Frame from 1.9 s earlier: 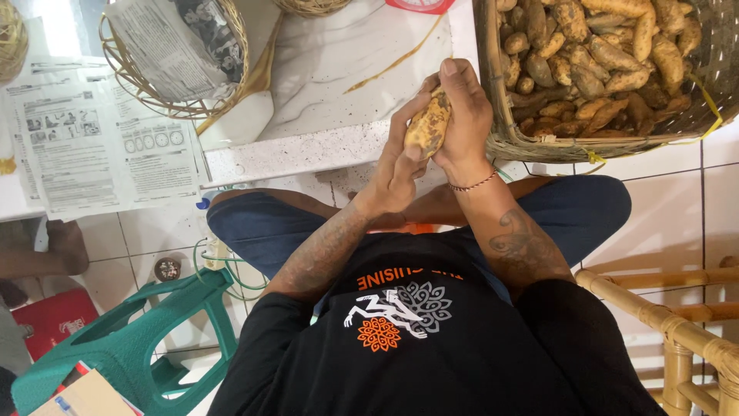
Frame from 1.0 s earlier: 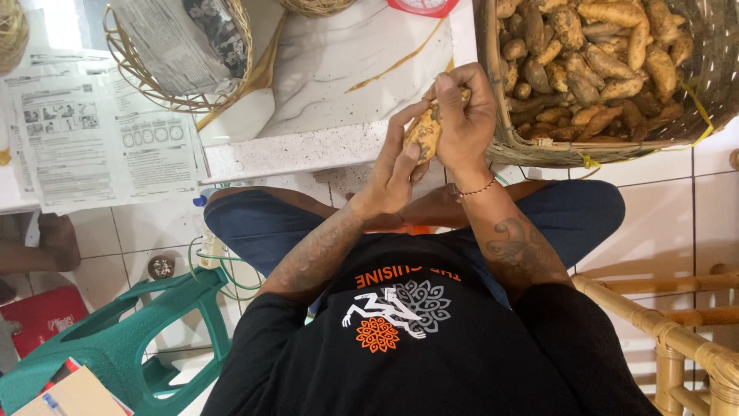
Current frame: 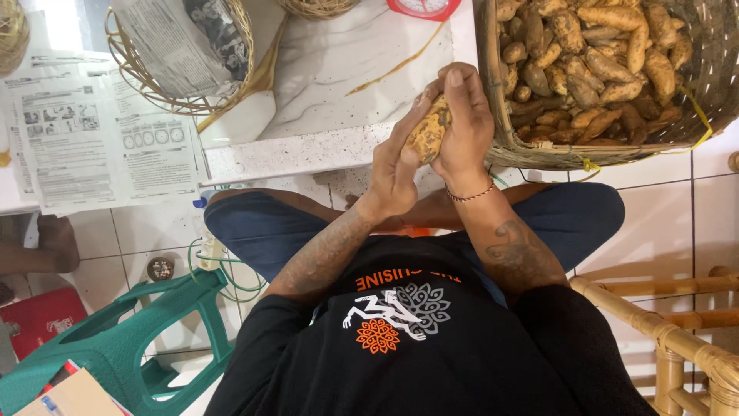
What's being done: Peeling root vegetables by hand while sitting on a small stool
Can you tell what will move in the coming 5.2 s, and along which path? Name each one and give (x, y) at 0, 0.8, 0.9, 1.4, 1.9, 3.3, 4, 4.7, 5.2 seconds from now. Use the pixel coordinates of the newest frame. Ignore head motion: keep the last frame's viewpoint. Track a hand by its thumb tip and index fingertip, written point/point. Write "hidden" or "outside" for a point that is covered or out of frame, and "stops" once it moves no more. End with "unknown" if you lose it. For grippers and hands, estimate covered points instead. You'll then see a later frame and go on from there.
yellow-brown sweet potato: (431, 128) (429, 134) (430, 136) (429, 137) (429, 134) (423, 143) (434, 149) (418, 128) (404, 123)
left hand: (410, 150)/(423, 104) (411, 140)/(428, 105) (413, 155)/(429, 110) (416, 163)/(426, 112) (416, 144)/(426, 113) (412, 154)/(432, 115) (413, 152)/(436, 122) (395, 141)/(412, 109) (361, 121)/(400, 98)
right hand: (454, 76)/(444, 82) (440, 78)/(435, 85) (440, 81)/(434, 84) (441, 86)/(436, 90) (435, 93)/(435, 93) (437, 104)/(424, 97) (449, 97)/(434, 95) (439, 76)/(426, 78) (431, 87)/(417, 90)

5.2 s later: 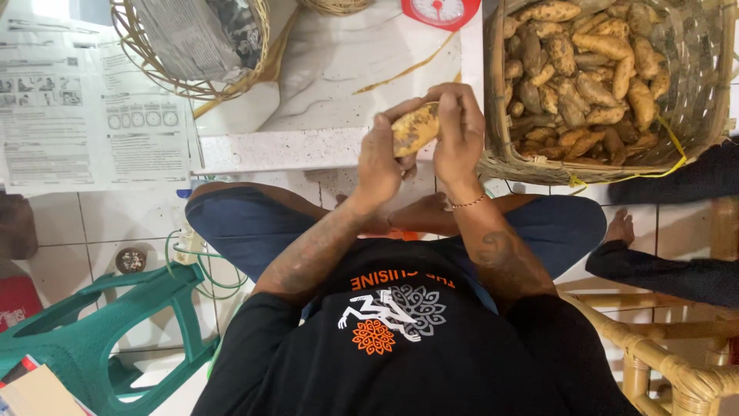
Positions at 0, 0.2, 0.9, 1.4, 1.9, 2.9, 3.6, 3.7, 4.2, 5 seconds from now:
yellow-brown sweet potato: (419, 127) (430, 131) (441, 136) (427, 136) (425, 143) (440, 141) (436, 144) (435, 145) (434, 148) (430, 153)
left hand: (379, 121)/(418, 102) (407, 140)/(430, 103) (420, 118)/(444, 98) (403, 130)/(428, 120) (406, 129)/(430, 149) (426, 141)/(444, 116) (413, 148)/(436, 117) (410, 143)/(435, 122) (406, 144)/(435, 129) (403, 135)/(436, 132)
right hand: (450, 94)/(434, 96) (466, 108)/(441, 101) (417, 175)/(431, 102) (400, 159)/(420, 108) (444, 138)/(418, 116) (430, 143)/(438, 116) (424, 143)/(446, 118) (427, 145)/(445, 119) (426, 145)/(441, 120) (426, 146)/(437, 130)

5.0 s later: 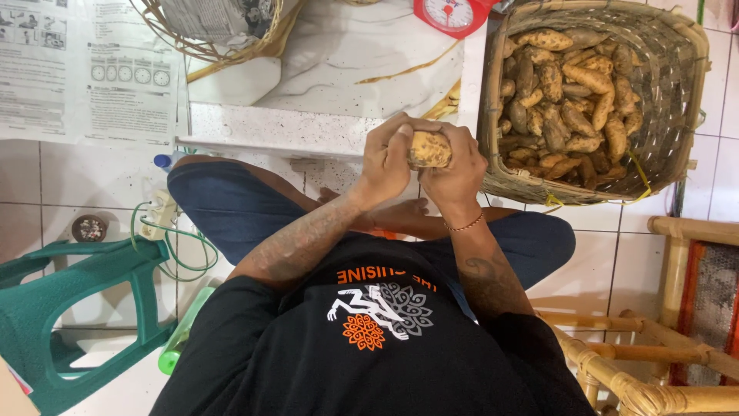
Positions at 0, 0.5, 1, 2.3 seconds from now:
yellow-brown sweet potato: (428, 149) (415, 160) (419, 175) (434, 76)
left hand: (406, 126)/(438, 127) (395, 128)/(425, 133) (416, 191)/(412, 147) (423, 94)/(421, 47)
right hand: (423, 143)/(436, 128) (403, 167)/(406, 139) (418, 189)/(424, 154) (447, 80)/(451, 50)

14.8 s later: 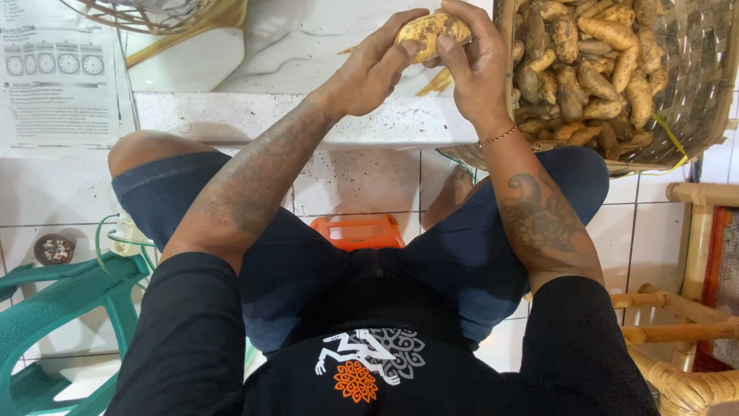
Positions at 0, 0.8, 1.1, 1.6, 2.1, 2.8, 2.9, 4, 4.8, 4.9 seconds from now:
left hand: (409, 44)/(430, 21) (416, 79)/(433, 24) (422, 75)/(430, 26) (422, 73)/(428, 26) (418, 72)/(428, 23) (416, 76)/(432, 25) (414, 77)/(433, 26) (413, 51)/(428, 13) (411, 32)/(432, 22) (413, 38)/(433, 26)
right hand: (445, 40)/(443, 8) (439, 45)/(445, 19) (440, 45)/(444, 21) (428, 49)/(439, 21) (441, 43)/(440, 20) (440, 39)/(440, 22) (441, 39)/(440, 23) (442, 53)/(438, 18) (445, 44)/(438, 20) (445, 44)/(437, 21)

